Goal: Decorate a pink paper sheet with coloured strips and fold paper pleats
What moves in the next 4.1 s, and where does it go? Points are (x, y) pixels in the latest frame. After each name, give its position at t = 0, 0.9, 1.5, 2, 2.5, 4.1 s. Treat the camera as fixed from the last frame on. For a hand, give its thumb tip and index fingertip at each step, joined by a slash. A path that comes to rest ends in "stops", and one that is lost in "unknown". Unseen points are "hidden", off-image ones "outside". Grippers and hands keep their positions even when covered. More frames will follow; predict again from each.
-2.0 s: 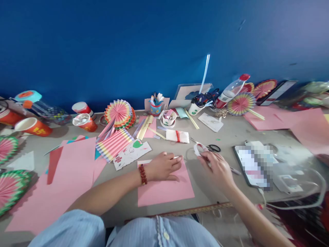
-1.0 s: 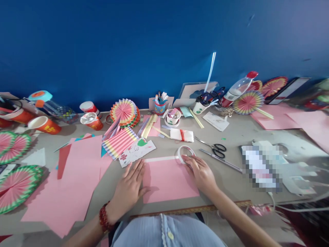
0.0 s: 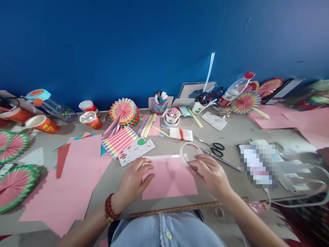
roll of white double-sided tape: (191, 154) (197, 167) (208, 181) stops
white tape backing strip: hidden (173, 172) (172, 188) (170, 193) stops
left hand: (153, 173)/(154, 169) (151, 167)/(149, 172) (144, 185)/(143, 190) (144, 190)/(143, 196) (144, 191)/(143, 197) (144, 193)/(143, 197)
right hand: (189, 166)/(189, 166) (201, 174)/(198, 174) (203, 183)/(205, 188) (211, 190)/(203, 190) (209, 191)/(198, 189) (209, 191)/(197, 190)

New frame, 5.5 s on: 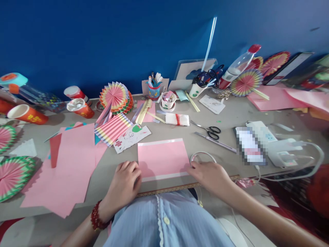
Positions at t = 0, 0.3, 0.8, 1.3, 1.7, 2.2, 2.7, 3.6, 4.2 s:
roll of white double-sided tape: (203, 160) (203, 159) (202, 159) (205, 159) (207, 162) (209, 166) (210, 168) (209, 160) (196, 121)
white tape backing strip: (165, 176) (165, 176) (178, 175) hidden hidden hidden hidden hidden (166, 176)
left hand: (140, 176)/(140, 179) (138, 176)/(135, 178) (166, 184)/(172, 182) (180, 189)/(179, 183) (184, 200)/(183, 182) (186, 199)/(185, 182) (186, 199)/(184, 180) (184, 199)/(182, 181) (149, 157)/(152, 149)
right hand: (199, 171)/(191, 172) (201, 171)/(191, 171) (197, 170)/(192, 171) (200, 172)/(194, 169) (200, 173)/(195, 170) (200, 175)/(199, 177) (201, 177)/(198, 178) (216, 158)/(215, 147) (189, 124)/(187, 116)

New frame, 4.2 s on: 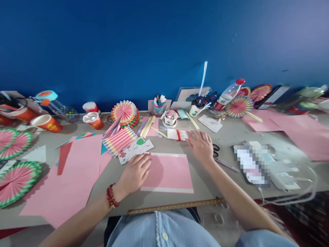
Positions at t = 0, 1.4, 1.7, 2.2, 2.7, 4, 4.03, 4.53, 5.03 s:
pink paper sheet: (166, 172) (164, 184) (165, 181) (162, 170) (164, 170) (162, 174) (162, 176) (166, 168) (160, 169)
white tape backing strip: (167, 155) (170, 160) (172, 157) (173, 150) (171, 149) (172, 153) (174, 155) (203, 138) (186, 145)
white tape backing strip: (167, 190) (165, 201) (166, 197) (162, 186) (162, 187) (163, 191) (163, 193) (167, 188) (161, 187)
left hand: (151, 170)/(155, 162) (141, 167)/(140, 163) (142, 163)/(140, 165) (144, 154)/(143, 159) (144, 159)/(148, 160) (145, 161)/(147, 163) (144, 161)/(147, 163) (135, 152)/(136, 158) (139, 153)/(139, 159)
right hand: (189, 140)/(187, 133) (149, 173)/(144, 158) (151, 166)/(146, 157) (153, 153)/(150, 151) (151, 157)/(147, 157) (155, 157)/(152, 160) (156, 156)/(153, 160) (228, 133)/(228, 136) (192, 149)/(192, 149)

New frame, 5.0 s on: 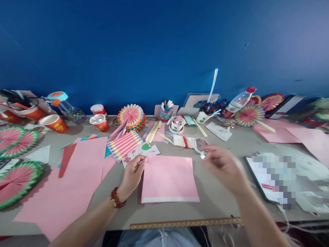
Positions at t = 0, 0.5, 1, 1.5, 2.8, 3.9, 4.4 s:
white tape backing strip: (202, 153) (180, 174) (183, 178) (177, 178) (163, 179) (165, 182) (162, 178)
white tape backing strip: (170, 200) (160, 203) (159, 203) (152, 201) (196, 204) stops
left hand: (146, 159)/(145, 165) (150, 176)/(150, 160) (145, 197)/(145, 175) (145, 197)/(142, 178) (146, 198)/(144, 179) (145, 201)/(144, 181) (143, 202)/(144, 181)
right hand: (205, 158)/(204, 157) (167, 190)/(163, 188) (166, 190)/(163, 188) (159, 195)/(156, 197) (153, 201)/(153, 206) (151, 201)/(151, 205) (150, 202)/(151, 205)

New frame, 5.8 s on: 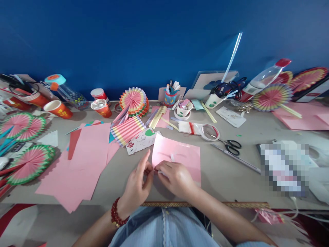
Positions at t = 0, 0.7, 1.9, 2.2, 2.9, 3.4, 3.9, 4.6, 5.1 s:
pink paper sheet: (177, 161) (176, 161) (175, 159) (168, 158) (165, 167) (166, 171) (166, 168) stops
white tape backing strip: (172, 156) (175, 157) (177, 158) (182, 151) (292, 150) hidden hidden hidden hidden
white tape backing strip: hidden hidden (161, 174) (172, 167) (265, 142) (228, 100) (205, 103) (209, 107) (205, 111)
left hand: (152, 173)/(149, 152) (154, 174)/(154, 153) (154, 177)/(153, 156) (146, 178)/(145, 161) (139, 192)/(144, 189) (136, 197)/(143, 179) (134, 175)/(140, 167) (138, 165)/(143, 161) (140, 164)/(146, 157)
right hand: (159, 172)/(156, 172) (161, 173)/(161, 176) (165, 173)/(162, 175) (181, 163)/(180, 166) (306, 149)/(303, 144) (252, 96)/(248, 98) (217, 94)/(216, 97) (211, 101)/(204, 101) (213, 99)/(208, 88)

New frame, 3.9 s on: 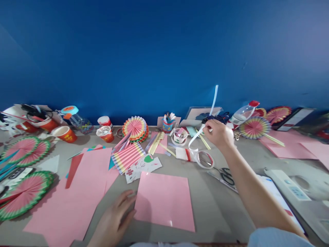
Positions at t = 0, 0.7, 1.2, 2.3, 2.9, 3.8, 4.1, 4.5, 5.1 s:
lavender paper strip: (151, 140) (151, 140) (151, 140) (149, 144) (152, 127) (155, 161) (156, 157) (162, 162) (168, 150)
lavender paper strip: hidden hidden hidden hidden (167, 149) (174, 168) stops
left hand: (132, 209)/(138, 198) (136, 196)/(142, 191) (138, 195)/(145, 187) (139, 195)/(145, 191) (140, 194)/(145, 191) (141, 195)/(145, 192) (141, 197)/(146, 192) (140, 201)/(147, 196) (140, 202)/(148, 195)
right hand: (205, 128)/(205, 129) (202, 132)/(196, 131) (203, 130)/(198, 121) (154, 141)/(151, 140) (162, 126)/(160, 124) (166, 157)/(160, 158) (167, 152)/(159, 149) (176, 161)/(169, 160) (176, 160)/(172, 158)

